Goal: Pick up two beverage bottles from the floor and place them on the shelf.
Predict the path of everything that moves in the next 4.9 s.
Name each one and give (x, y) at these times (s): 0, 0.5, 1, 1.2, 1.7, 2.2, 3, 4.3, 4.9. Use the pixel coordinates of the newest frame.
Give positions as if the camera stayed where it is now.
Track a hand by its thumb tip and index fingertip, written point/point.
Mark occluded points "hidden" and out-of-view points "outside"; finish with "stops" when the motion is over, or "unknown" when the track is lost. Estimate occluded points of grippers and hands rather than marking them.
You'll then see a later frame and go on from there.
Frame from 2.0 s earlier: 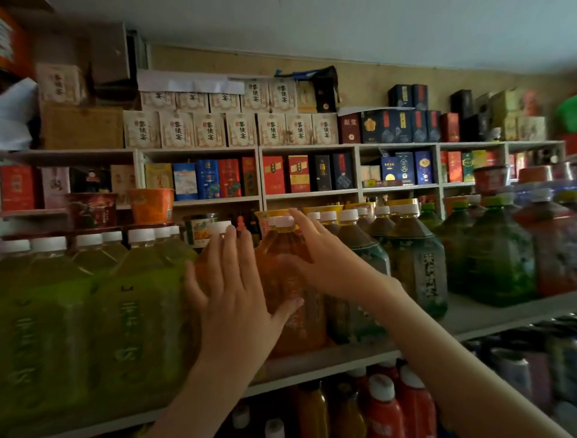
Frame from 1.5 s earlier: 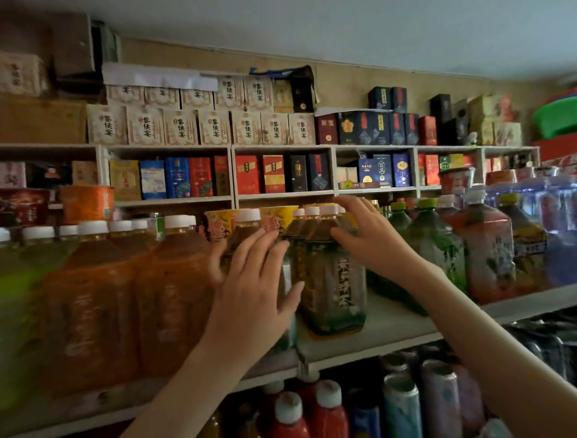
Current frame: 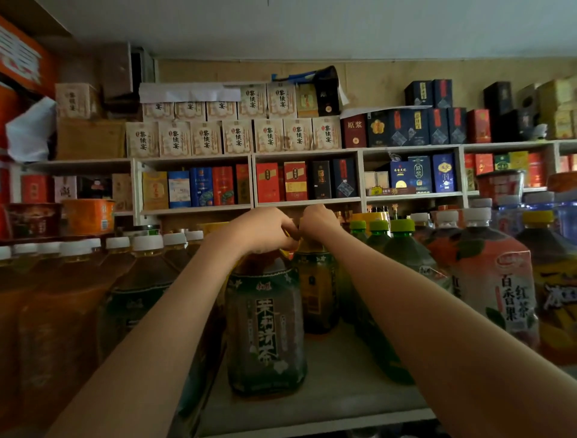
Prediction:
jasmine tea bottle with dark green label: (316, 284) (315, 284) (321, 281) (319, 281) (326, 279) stops
green tea bottle with green cap: (408, 294) (408, 294) (408, 294) (408, 294) (408, 294) (416, 309) (434, 304) stops
pink passion fruit tea bottle: (494, 284) (494, 284) (494, 284) (494, 284) (494, 284) (494, 284) (495, 299) (511, 300) (512, 306)
left hand: (300, 243)/(306, 236) (285, 239)/(283, 243) (289, 217)/(273, 234) (291, 218)/(277, 239) (326, 229)/(324, 223) (453, 278)/(407, 243) (498, 210)/(460, 199) (510, 267)/(499, 234) (446, 269)/(354, 242)
right hand: (305, 226)/(310, 226) (307, 230)/(310, 233) (308, 229)/(314, 224) (305, 229)/(312, 232) (327, 216)/(329, 209) (389, 225)/(387, 225) (509, 218)/(512, 217) (481, 246)/(472, 215) (447, 233)/(427, 202)

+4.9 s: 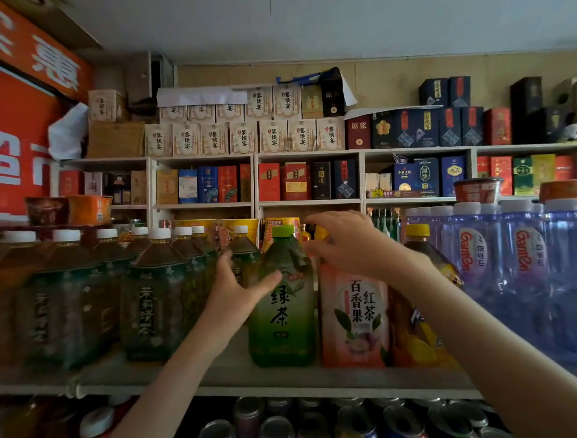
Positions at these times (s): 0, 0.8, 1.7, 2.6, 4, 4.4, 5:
jasmine tea bottle with dark green label: (242, 266) (242, 266) (242, 266) (242, 266) (234, 276) (225, 290) (219, 299)
left hand: (287, 271)/(239, 244) (285, 296)/(271, 282) (272, 268)/(278, 264) (274, 236)/(276, 244) (201, 249)/(204, 237) (199, 242)/(196, 223) (182, 230)/(187, 231)
right hand: (296, 240)/(301, 212) (270, 236)/(284, 233) (286, 235)/(286, 233) (283, 238)/(290, 232) (232, 240)/(234, 233) (227, 239)/(227, 237) (222, 242)/(222, 241)

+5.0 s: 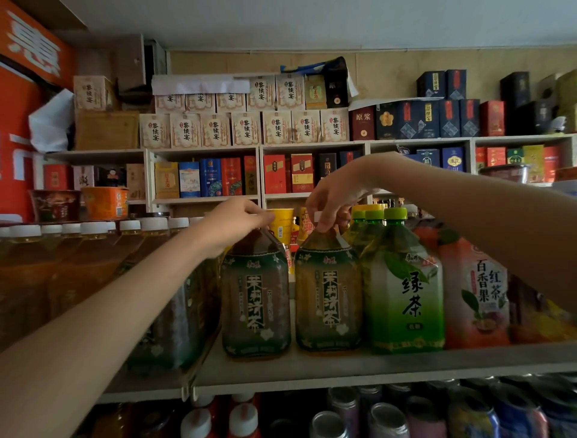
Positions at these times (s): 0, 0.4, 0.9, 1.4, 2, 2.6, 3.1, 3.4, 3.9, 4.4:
left hand: (280, 216)/(276, 217) (268, 204)/(271, 207) (277, 205)/(273, 205) (280, 214)/(272, 232) (225, 205)/(237, 199) (230, 236)/(238, 235) (230, 229)/(237, 228) (226, 234)/(234, 234) (198, 220)/(209, 217) (127, 330)/(153, 215)
right hand: (319, 228)/(318, 226) (314, 227)/(311, 227) (314, 229)/(310, 228) (311, 230)/(311, 230) (251, 217)/(247, 217) (251, 226)/(253, 231) (255, 230)/(252, 225) (263, 215)/(255, 217) (225, 193)/(229, 191) (147, 302)/(152, 211)

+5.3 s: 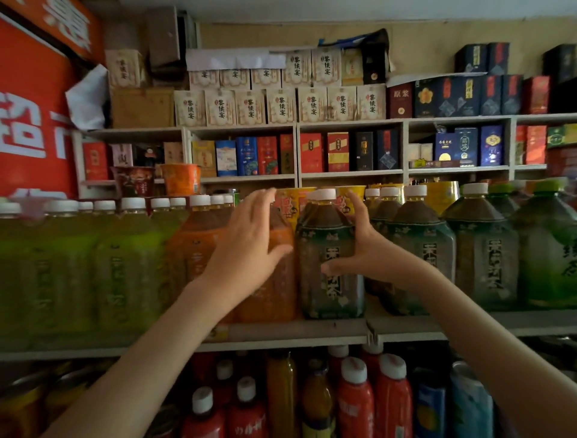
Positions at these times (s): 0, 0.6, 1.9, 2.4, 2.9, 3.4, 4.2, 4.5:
left hand: (300, 247)/(278, 178) (285, 291)/(245, 220) (295, 290)/(243, 233) (206, 321)/(183, 265) (204, 324)/(191, 272) (162, 307)/(126, 262) (166, 305)/(110, 253) (152, 308)/(100, 257)
right hand: (315, 272)/(343, 186) (287, 312)/(298, 246) (297, 307)/(349, 235) (210, 310)/(226, 294) (225, 302)/(225, 296) (171, 304)/(186, 284) (175, 303)/(199, 262) (177, 291)/(201, 260)

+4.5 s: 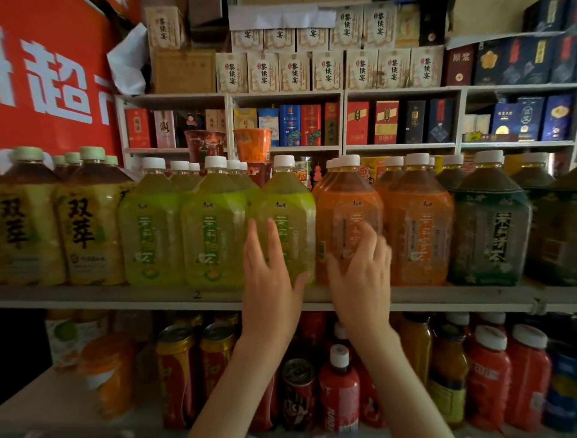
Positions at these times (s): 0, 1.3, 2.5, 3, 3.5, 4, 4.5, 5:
left hand: (314, 268)/(269, 215) (339, 256)/(293, 193) (356, 179)/(342, 167) (335, 162)/(323, 166) (316, 157)/(318, 151) (222, 172)/(233, 153) (182, 250)/(197, 178) (208, 260)/(203, 184)
right hand: (332, 252)/(360, 222) (331, 159)/(342, 171) (337, 169)/(345, 172) (329, 170)/(334, 168) (318, 147)/(334, 153) (230, 150)/(241, 160) (212, 234)/(208, 148) (210, 236)/(202, 152)

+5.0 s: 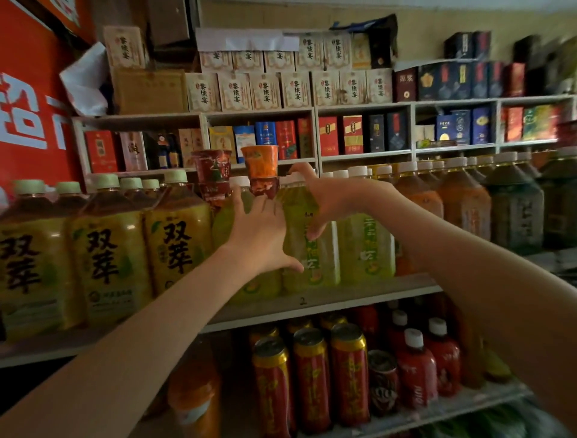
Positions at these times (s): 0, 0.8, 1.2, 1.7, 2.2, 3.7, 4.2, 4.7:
left hand: (310, 265)/(282, 197) (262, 285)/(259, 198) (271, 280)/(258, 198) (212, 292)/(165, 226) (226, 289)/(161, 214) (126, 264)/(21, 235) (125, 264)/(19, 235) (145, 261)/(68, 232)
right hand: (309, 243)/(284, 167) (261, 272)/(251, 182) (257, 274)/(249, 187) (194, 267)/(194, 203) (154, 187)/(195, 168) (91, 232)/(130, 220) (89, 231)/(129, 209) (109, 213)/(124, 190)

